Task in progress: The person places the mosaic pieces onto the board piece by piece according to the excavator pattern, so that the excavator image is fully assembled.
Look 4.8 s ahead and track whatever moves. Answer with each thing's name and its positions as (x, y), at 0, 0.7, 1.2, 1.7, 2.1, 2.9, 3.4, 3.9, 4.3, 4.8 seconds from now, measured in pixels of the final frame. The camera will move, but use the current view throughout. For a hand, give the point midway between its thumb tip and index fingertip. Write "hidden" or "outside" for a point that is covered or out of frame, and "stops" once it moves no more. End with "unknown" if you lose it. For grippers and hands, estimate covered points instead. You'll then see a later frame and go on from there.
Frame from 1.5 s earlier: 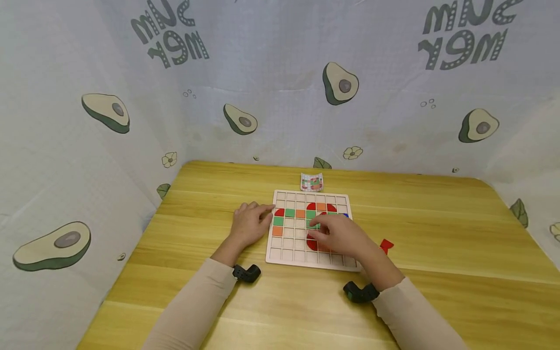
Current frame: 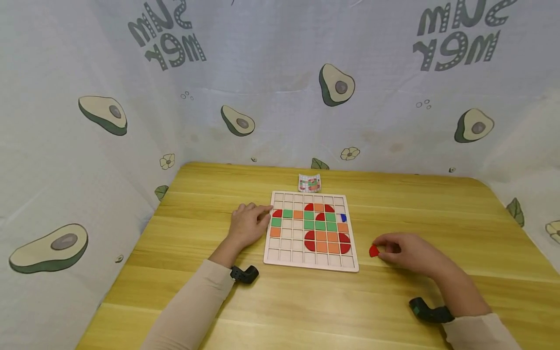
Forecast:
red quarter-circle tile: (374, 251) (370, 248) (356, 244) (313, 243) (279, 247) (274, 242) stops
red quarter-circle tile: (382, 242) (382, 242) (382, 242) (382, 242) (382, 242) (382, 242) (382, 240) (382, 239) (381, 237) (339, 237)
right hand: (387, 254) (383, 257) (370, 253) (326, 249) (293, 253) (291, 245) (339, 240) (391, 243) (391, 243) (346, 245)

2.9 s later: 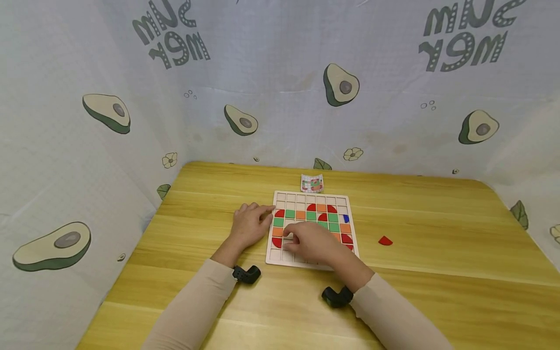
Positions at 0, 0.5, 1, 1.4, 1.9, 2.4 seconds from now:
red quarter-circle tile: (385, 241) (385, 241) (385, 240) (384, 238) (342, 238) (291, 245)
right hand: (294, 245) (342, 241) (395, 245) (394, 245) (349, 246) (297, 251)

